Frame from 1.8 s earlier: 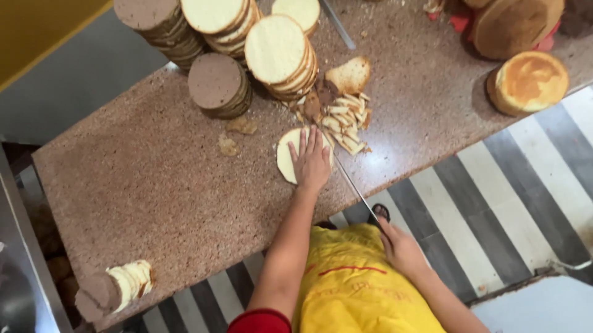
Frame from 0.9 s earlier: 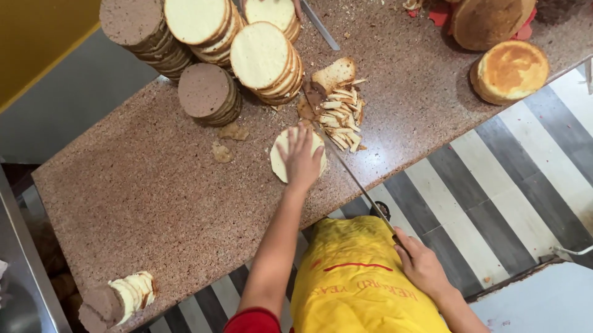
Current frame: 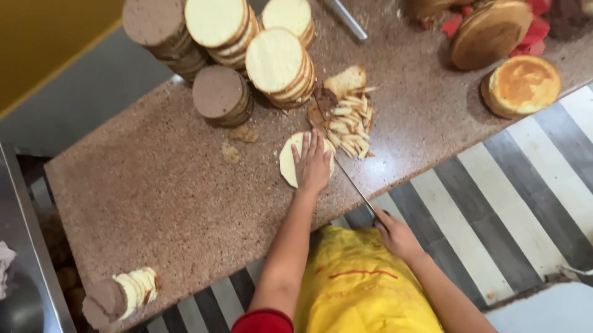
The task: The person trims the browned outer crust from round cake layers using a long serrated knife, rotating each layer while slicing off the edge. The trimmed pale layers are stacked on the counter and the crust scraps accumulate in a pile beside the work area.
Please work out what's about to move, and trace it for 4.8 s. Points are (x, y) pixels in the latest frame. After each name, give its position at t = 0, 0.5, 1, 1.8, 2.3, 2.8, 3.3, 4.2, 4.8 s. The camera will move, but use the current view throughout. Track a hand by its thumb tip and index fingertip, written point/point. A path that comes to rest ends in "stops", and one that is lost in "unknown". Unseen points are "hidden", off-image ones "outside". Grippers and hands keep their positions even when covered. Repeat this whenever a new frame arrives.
long serrated knife: (352, 183) (371, 198) (365, 203) (379, 196) (374, 196) (359, 184) (388, 198) (369, 194) (366, 191)
small stack of pale cake layers: (305, 160) (306, 162) (304, 161) (311, 165) (310, 157) (309, 156) (312, 162) (314, 151) (315, 162)
left hand: (328, 148)/(317, 130) (304, 170)/(278, 151) (330, 152)/(320, 132) (316, 167)/(286, 154) (331, 151)/(317, 129) (331, 147)/(322, 128) (313, 162)/(285, 152) (336, 144)/(327, 127) (329, 160)/(304, 140)
right hand: (378, 226)/(376, 208) (408, 261)/(407, 241) (395, 258)/(394, 237) (407, 250)/(409, 232) (405, 257)/(405, 236) (383, 226)/(381, 207) (408, 239)/(407, 222) (394, 252)/(394, 230) (392, 243)/(392, 224)

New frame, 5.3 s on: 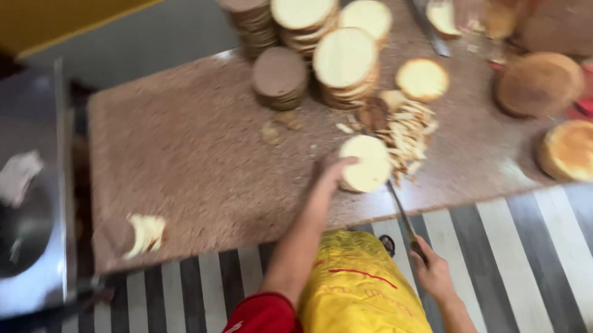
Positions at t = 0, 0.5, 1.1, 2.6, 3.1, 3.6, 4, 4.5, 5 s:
long serrated knife: (401, 213) (405, 198) (377, 199) hidden hidden (434, 146) stops
small stack of pale cake layers: (364, 164) (247, 210) (195, 225) (202, 218) stops
single round cake layer: (423, 80) (423, 80) (423, 80) (335, 197) (338, 196) (343, 197) hidden hidden hidden
stack of brown-edged cake layers: (345, 59) (345, 59) (345, 59) (360, 80) (360, 103) (343, 165) (339, 170) (333, 172) (335, 176)
left hand: (358, 160)/(353, 148) (230, 221)/(228, 208) (217, 203)/(200, 205) (322, 203)/(315, 195) (326, 199)/(312, 186) (321, 181)/(316, 176) (312, 179)/(313, 177) (317, 166)/(302, 158) (336, 159)/(321, 136)
right hand: (414, 253)/(418, 235) (437, 256)/(440, 245) (403, 243)/(409, 231) (372, 80)/(383, 79) (382, 102)/(378, 101) (363, 171)/(374, 156) (355, 179)/(372, 170) (366, 169)/(378, 164) (373, 179)/(358, 188)

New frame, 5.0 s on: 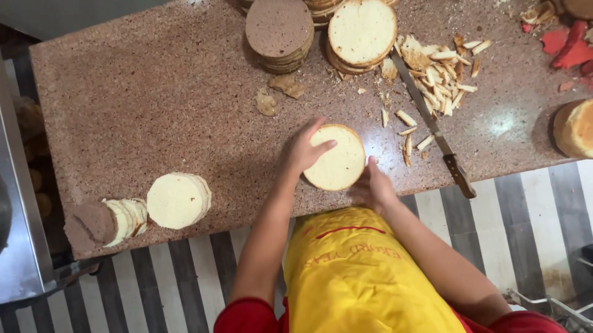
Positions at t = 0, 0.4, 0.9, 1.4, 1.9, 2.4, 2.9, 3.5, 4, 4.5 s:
long serrated knife: (432, 124) (432, 124) (432, 124) (432, 124) (432, 124) (432, 124) (422, 133) (404, 176) (406, 196) (377, 168)
stack of brown-edged cake layers: (334, 157) (338, 150) (338, 141) (342, 137) (330, 149) stops
left hand: (332, 136)/(314, 109) (324, 130)/(310, 131) (324, 128)/(318, 122) (318, 131)/(314, 124) (310, 143)/(302, 136) (319, 143)/(295, 132) (366, 152)/(352, 127) (371, 145)/(354, 121) (369, 138)/(355, 116) (365, 139)/(352, 118)
right hand: (370, 155)/(351, 164) (377, 139)/(358, 148) (373, 127)/(359, 131) (389, 131)/(371, 134) (366, 140)/(348, 144) (411, 157)/(432, 140) (448, 175)/(451, 155) (439, 238)/(441, 215) (439, 261)/(438, 234) (404, 212)/(403, 193)

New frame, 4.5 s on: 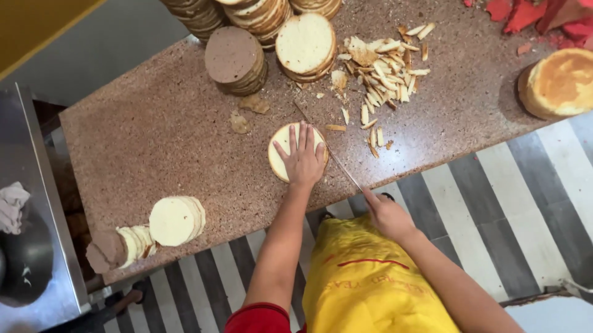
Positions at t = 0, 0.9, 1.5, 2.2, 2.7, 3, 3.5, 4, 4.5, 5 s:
long serrated knife: (341, 166) (369, 193) (359, 181) (374, 199) (371, 193) (349, 161) (372, 170) (367, 184) (362, 177) (371, 179)
stack of brown-edged cake layers: (296, 153) (302, 154) (302, 149) (301, 154) (305, 148) (306, 147) (306, 150) (307, 149) stops
left hand: (320, 141)/(308, 124) (318, 146)/(299, 121) (325, 139)/(314, 122) (298, 160)/(275, 153) (331, 136)/(320, 116) (329, 136)/(319, 117) (305, 148)/(271, 138) (330, 143)/(316, 120) (330, 134)/(319, 115) (320, 137)/(297, 118)
right hand: (369, 205)/(365, 187) (403, 247)/(401, 224) (381, 225)/(378, 204) (407, 246)/(404, 226) (399, 251)/(398, 228) (376, 212)/(374, 193) (397, 223)/(397, 204) (398, 243)/(397, 220) (382, 216)/(381, 198) (399, 223)/(397, 206)

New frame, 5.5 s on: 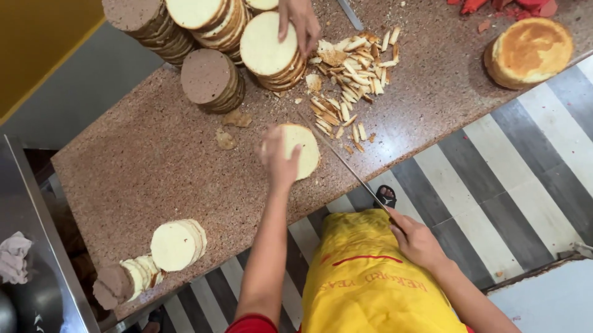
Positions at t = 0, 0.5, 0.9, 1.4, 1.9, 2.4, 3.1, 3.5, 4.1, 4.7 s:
long serrated knife: (358, 179) (346, 172) (333, 162) (358, 181) (348, 176) (330, 156) (356, 167) (347, 172) (345, 169) (352, 166)
left hand: (297, 146)/(276, 125) (309, 142)/(294, 125) (309, 143)/(295, 126) (281, 157)/(260, 142) (304, 134)/(292, 119) (306, 134)/(294, 118) (294, 140)/(276, 118) (305, 128)/(293, 113) (306, 130)/(293, 114) (297, 137)/(279, 114)
right hand: (392, 228)/(387, 206) (378, 216)/(374, 196) (367, 201)/(363, 184) (398, 232)/(395, 214) (383, 225)/(378, 205) (358, 191)/(354, 175) (391, 222)/(390, 202) (374, 214)/(370, 194) (374, 212)/(370, 193) (383, 220)/(382, 198)

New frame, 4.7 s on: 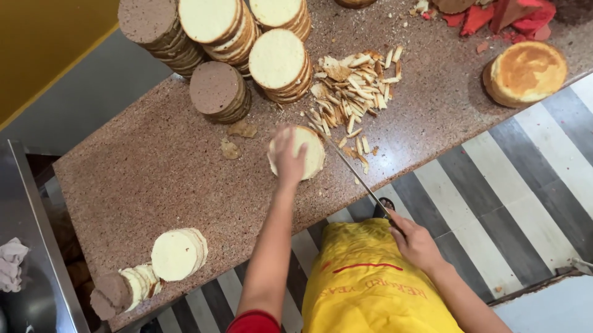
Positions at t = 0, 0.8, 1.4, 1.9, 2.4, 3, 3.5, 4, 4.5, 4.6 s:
long serrated knife: (358, 177) (334, 161) (365, 177) (350, 175) (346, 167) (372, 171) (335, 167) (344, 177) (371, 188) (370, 185)
stack of brown-edged cake layers: (296, 153) (295, 154) (297, 147) (296, 148) (297, 150) (302, 138) (293, 145) (294, 147) (301, 145) (304, 146)
left hand: (304, 148)/(286, 126) (314, 137)/(304, 121) (301, 154)/(262, 133) (315, 135)/(303, 121) (316, 134)/(305, 118) (300, 143)/(278, 128) (313, 133)/(304, 118) (315, 131)/(305, 115) (299, 152)/(281, 135) (304, 145)/(281, 120)
right hand: (390, 231)/(388, 209) (366, 201)/(363, 185) (401, 234)/(398, 214) (375, 209)/(371, 189) (376, 208)/(372, 191) (409, 228)/(407, 208) (360, 212)/(358, 192) (371, 222)/(369, 202) (401, 246)/(400, 226) (399, 242)/(399, 221)

